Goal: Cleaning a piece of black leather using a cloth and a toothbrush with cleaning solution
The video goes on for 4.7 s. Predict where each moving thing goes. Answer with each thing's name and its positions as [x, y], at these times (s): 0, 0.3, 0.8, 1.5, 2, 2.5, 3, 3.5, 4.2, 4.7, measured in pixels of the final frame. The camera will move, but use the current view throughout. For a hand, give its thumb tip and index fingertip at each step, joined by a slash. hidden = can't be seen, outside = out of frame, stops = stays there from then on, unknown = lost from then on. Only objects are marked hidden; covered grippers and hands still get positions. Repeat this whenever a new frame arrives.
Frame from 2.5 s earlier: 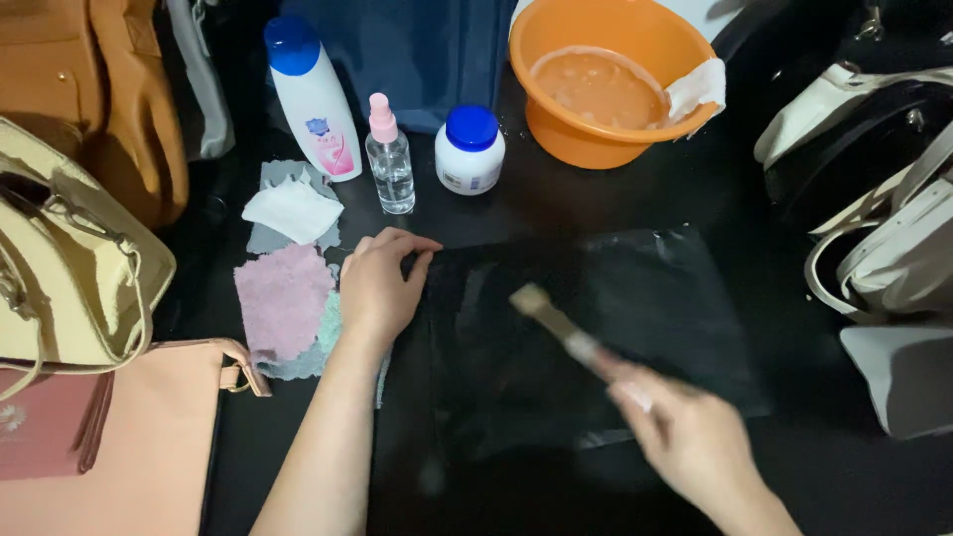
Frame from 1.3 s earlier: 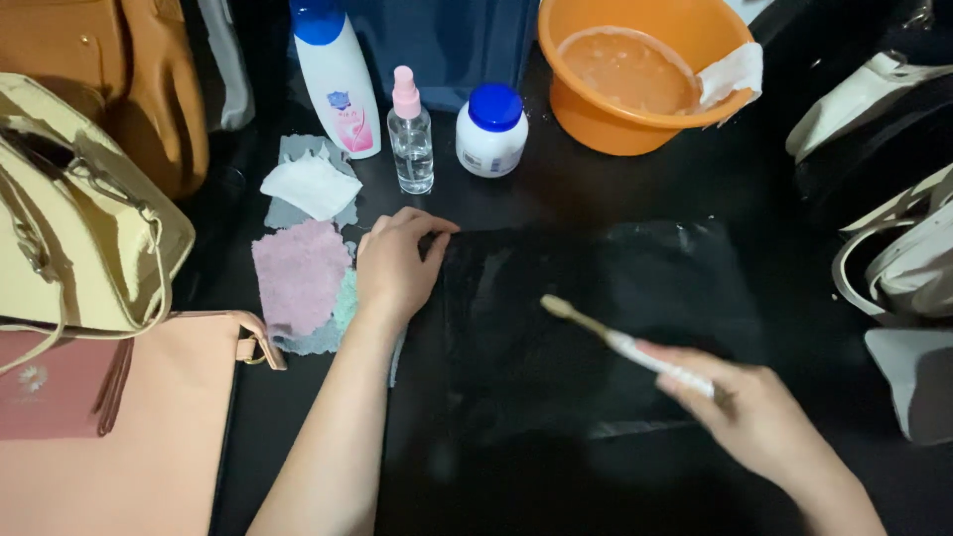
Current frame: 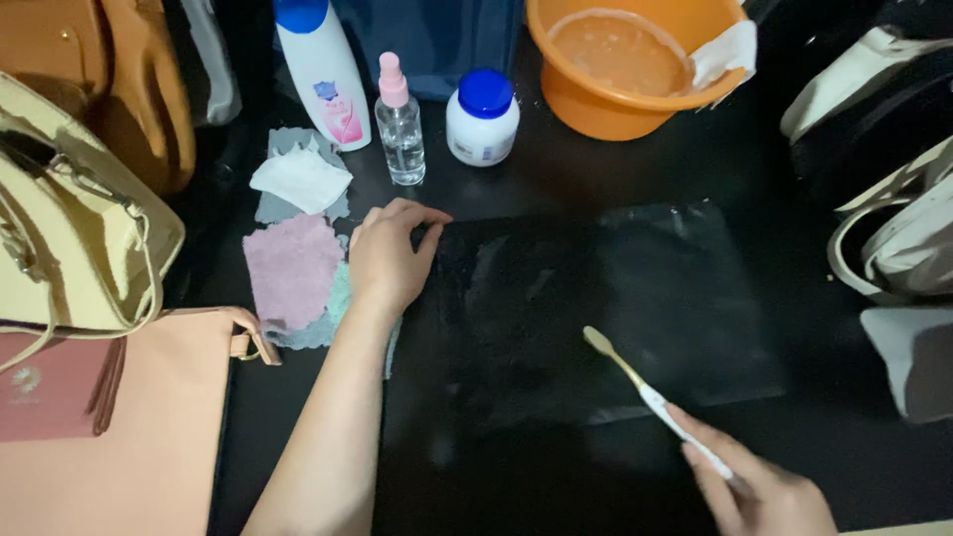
white and yellow toothbrush: [657, 402] [654, 347] [699, 276] [683, 284] [736, 281] [646, 304] [629, 344] [625, 390] [652, 350] [613, 389]
right hand: [684, 479]/[671, 426] [678, 412]/[668, 370] [705, 328]/[707, 299] [709, 327]/[709, 293] [736, 328]/[732, 294] [688, 342]/[677, 312] [681, 375]/[668, 344] [676, 407]/[650, 374] [683, 423]/[657, 378] [662, 414]/[633, 375]

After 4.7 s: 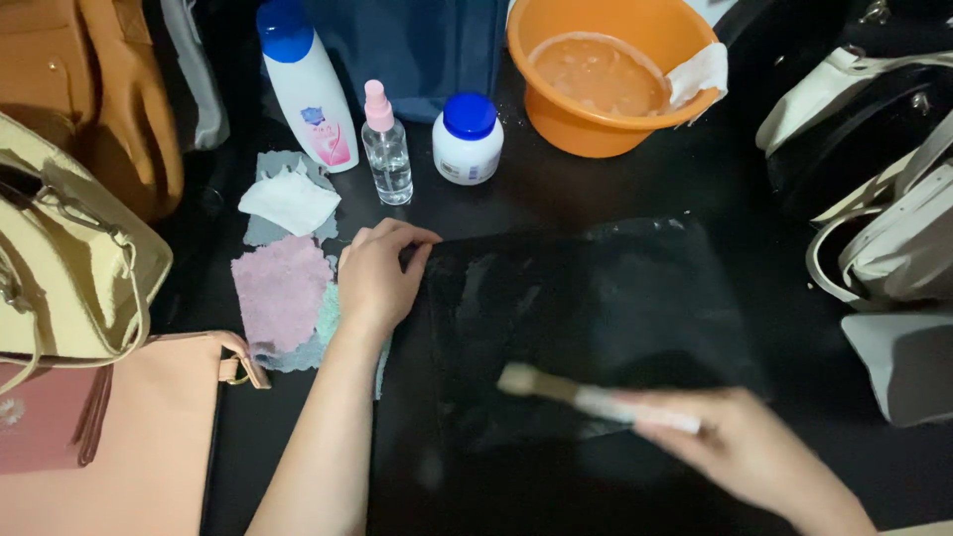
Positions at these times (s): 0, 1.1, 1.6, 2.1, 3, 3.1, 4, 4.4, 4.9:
white and yellow toothbrush: [600, 404] [729, 278] [683, 298] [720, 300] [729, 285] [672, 305] [616, 360] [684, 318] [647, 350]
right hand: [649, 428]/[619, 389] [736, 325]/[736, 288] [699, 353]/[694, 315] [720, 352]/[722, 314] [738, 334]/[734, 298] [713, 346]/[707, 309] [659, 401]/[645, 362] [699, 380]/[691, 341] [694, 395]/[681, 357]

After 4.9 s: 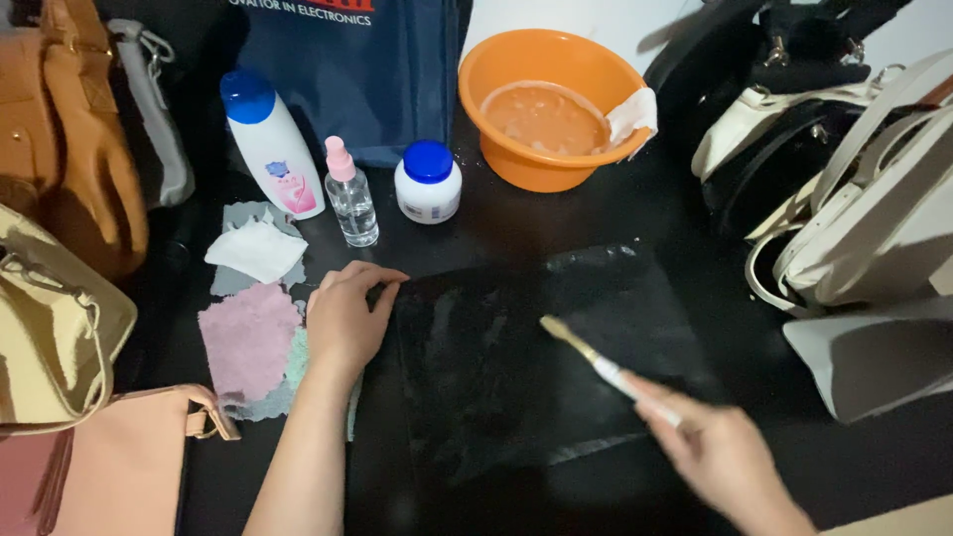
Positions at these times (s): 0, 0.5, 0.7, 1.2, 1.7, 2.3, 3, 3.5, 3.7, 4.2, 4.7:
white and yellow toothbrush: [609, 371] [669, 333] [697, 321] [708, 337] [723, 347] [650, 357] [630, 138] [585, 122] [628, 31] [624, 63] [675, 149]
right hand: [656, 411]/[641, 376] [702, 376]/[695, 341] [716, 362]/[710, 331] [737, 375]/[727, 344] [753, 392]/[739, 361] [689, 407]/[676, 369] [659, 173]/[643, 147] [565, 126]/[581, 129] [634, 50]/[635, 41] [648, 93]/[637, 69] [697, 206]/[689, 168]

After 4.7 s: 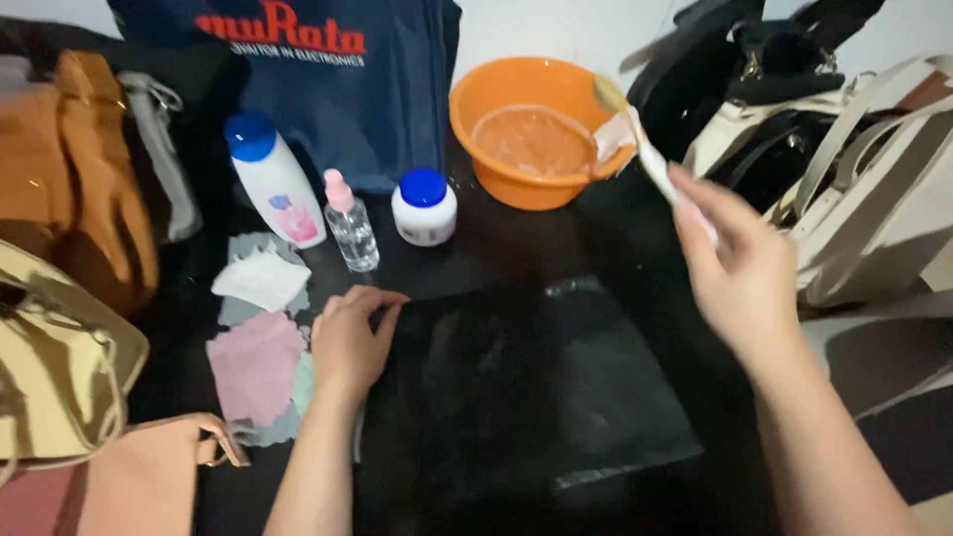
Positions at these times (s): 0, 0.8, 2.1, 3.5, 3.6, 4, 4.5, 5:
white and yellow toothbrush: [655, 164] [618, 421] [654, 414] [704, 385] [693, 400] [621, 492] [724, 391] [684, 408]
right hand: [680, 217]/[670, 181] [663, 476]/[641, 439] [693, 481]/[675, 444] [733, 445]/[720, 416] [728, 458]/[714, 417] [685, 524]/[673, 492] [740, 453]/[733, 413] [723, 465]/[707, 427]

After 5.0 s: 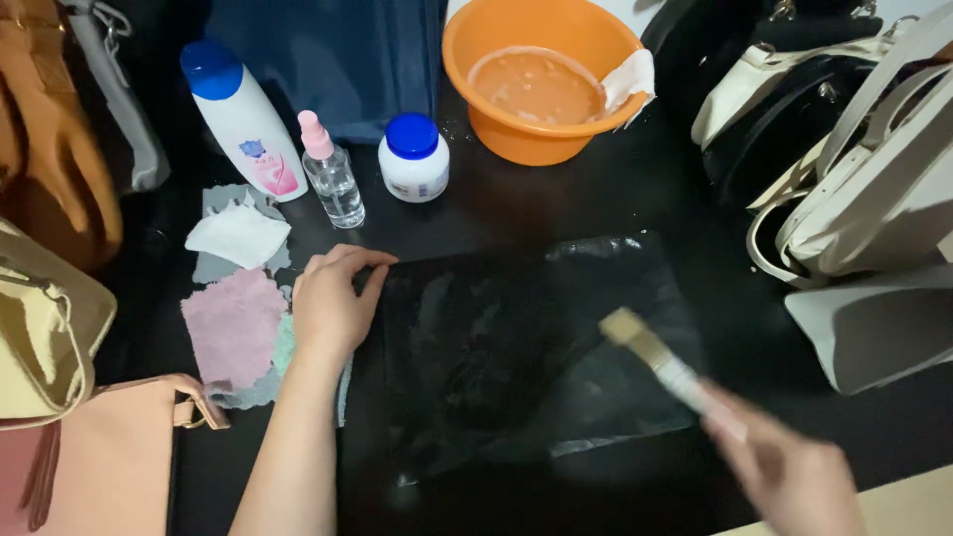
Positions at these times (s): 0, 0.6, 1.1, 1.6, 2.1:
white and yellow toothbrush: [679, 380] [728, 340] [713, 336] [718, 370] [630, 457]
right hand: [715, 437]/[701, 399] [764, 381]/[751, 347] [750, 385]/[740, 354] [751, 431]/[734, 395] [683, 503]/[650, 455]

